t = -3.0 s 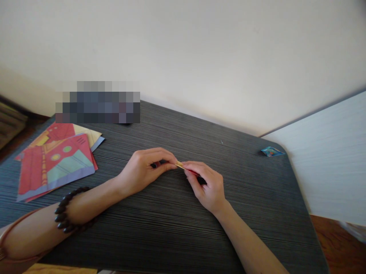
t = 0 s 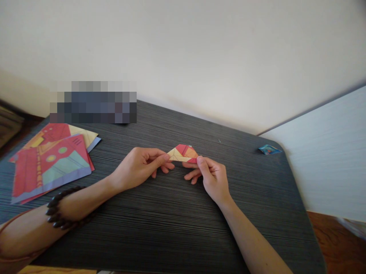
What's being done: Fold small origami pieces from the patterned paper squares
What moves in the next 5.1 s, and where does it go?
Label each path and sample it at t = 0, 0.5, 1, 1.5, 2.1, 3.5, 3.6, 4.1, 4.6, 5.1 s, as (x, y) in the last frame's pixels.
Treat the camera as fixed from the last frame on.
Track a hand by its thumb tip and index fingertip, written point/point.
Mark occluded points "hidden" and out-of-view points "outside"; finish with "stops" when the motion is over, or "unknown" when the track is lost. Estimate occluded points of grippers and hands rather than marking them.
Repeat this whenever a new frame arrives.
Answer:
red and yellow folded origami paper: (184, 155) (185, 155) (184, 156) (183, 160) (189, 160) (192, 166) (190, 165) stops
left hand: (171, 157)/(171, 166) (171, 159)/(174, 167) (172, 157)/(171, 166) (167, 186)/(177, 151) (191, 156)/(194, 146) (190, 160)/(195, 154) (190, 160)/(194, 153) (186, 159)/(192, 152) (186, 162)/(191, 156) (181, 161)/(177, 164)
right hand: (199, 158)/(188, 163) (203, 156)/(189, 166) (198, 158)/(190, 164) (200, 156)/(190, 170) (190, 168)/(188, 160) (197, 164)/(194, 162) (195, 164)/(193, 163) (195, 163)/(193, 165) (192, 164)/(195, 170) (195, 164)/(196, 168)

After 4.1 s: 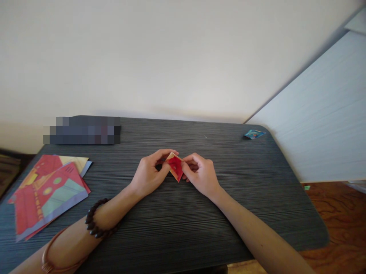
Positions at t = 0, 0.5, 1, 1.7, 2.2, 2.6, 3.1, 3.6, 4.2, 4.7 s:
left hand: (172, 162)/(177, 154) (173, 165)/(178, 158) (169, 164)/(167, 168) (171, 167)/(165, 173) (171, 154)/(176, 153) (178, 168)/(181, 159) (170, 158)/(175, 152) (170, 159)/(176, 153) (174, 162)/(179, 155) (175, 160)/(178, 154)
right hand: (181, 163)/(181, 165) (180, 165)/(185, 170) (184, 164)/(186, 168) (178, 167)/(185, 171) (182, 167)/(179, 157) (183, 164)/(183, 158) (181, 168)/(175, 162) (184, 168)/(174, 163) (180, 163)/(184, 155) (181, 164)/(183, 155)

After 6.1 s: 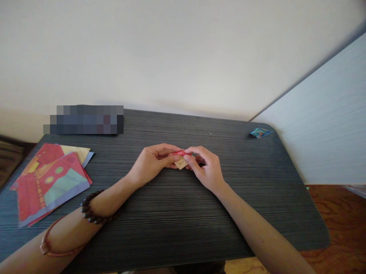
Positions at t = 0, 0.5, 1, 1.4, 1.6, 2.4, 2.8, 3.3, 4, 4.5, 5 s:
right hand: (186, 158)/(184, 154) (187, 158)/(182, 156) (187, 157)/(187, 156) (186, 157)/(186, 157) (187, 156)/(185, 157) (185, 157)/(187, 157) (189, 155)/(196, 151) (188, 157)/(192, 154) (184, 159)/(185, 162) stops

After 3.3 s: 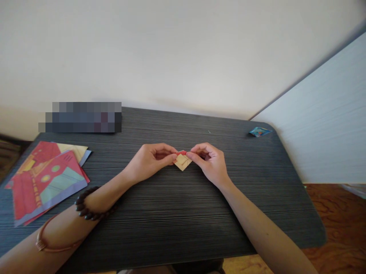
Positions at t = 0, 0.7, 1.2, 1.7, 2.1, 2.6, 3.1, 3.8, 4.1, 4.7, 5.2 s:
left hand: (179, 158)/(180, 155) (180, 155)/(181, 155) (179, 155)/(182, 152) (177, 152)/(179, 153) (181, 164)/(180, 161) (181, 162)/(180, 166) (181, 170)/(178, 172) (182, 157)/(181, 163) (178, 155)/(181, 161) (179, 156)/(182, 159) (177, 164)/(174, 155)
right hand: (187, 156)/(191, 153) (184, 157)/(184, 161) (188, 155)/(188, 160) (188, 154)/(186, 160) (189, 154)/(186, 161) (189, 154)/(189, 165) (185, 158)/(184, 163) (187, 155)/(186, 161) (187, 155)/(186, 165) (189, 153)/(189, 164) (190, 152)/(188, 158)

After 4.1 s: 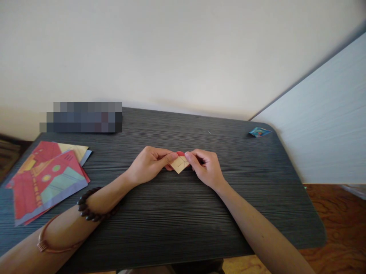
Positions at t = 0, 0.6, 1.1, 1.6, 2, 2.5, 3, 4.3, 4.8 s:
left hand: (178, 155)/(181, 161) (179, 156)/(181, 159) (177, 164)/(174, 156) (176, 162)/(174, 153) (175, 164)/(175, 156) (171, 160)/(175, 158) (173, 157)/(174, 157) (173, 158)/(170, 156) (174, 159)/(178, 154)
right hand: (187, 156)/(186, 165) (189, 153)/(189, 165) (190, 152)/(188, 159) (191, 159)/(184, 153) (187, 161)/(182, 156) (185, 158)/(181, 156) (186, 154)/(185, 156) (185, 155)/(187, 154) (185, 158)/(187, 154)

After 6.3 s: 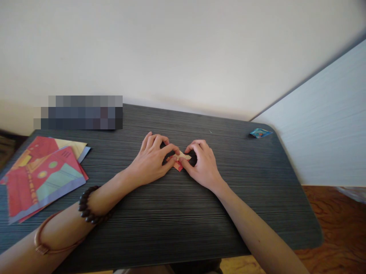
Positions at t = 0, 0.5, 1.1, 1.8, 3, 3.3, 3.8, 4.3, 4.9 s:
left hand: (177, 158)/(178, 152) (177, 158)/(178, 152) (175, 158)/(179, 153) (174, 159)/(179, 153) (174, 157)/(180, 155) (175, 157)/(179, 148) (176, 158)/(179, 152) (175, 161)/(176, 160) (168, 164)/(179, 166)
right hand: (182, 158)/(186, 153) (183, 159)/(186, 153) (192, 157)/(189, 151) (191, 158)/(188, 149) (186, 157)/(182, 155) (187, 157)/(183, 155) (184, 161)/(182, 155) (186, 161)/(181, 159) (190, 164)/(178, 163)

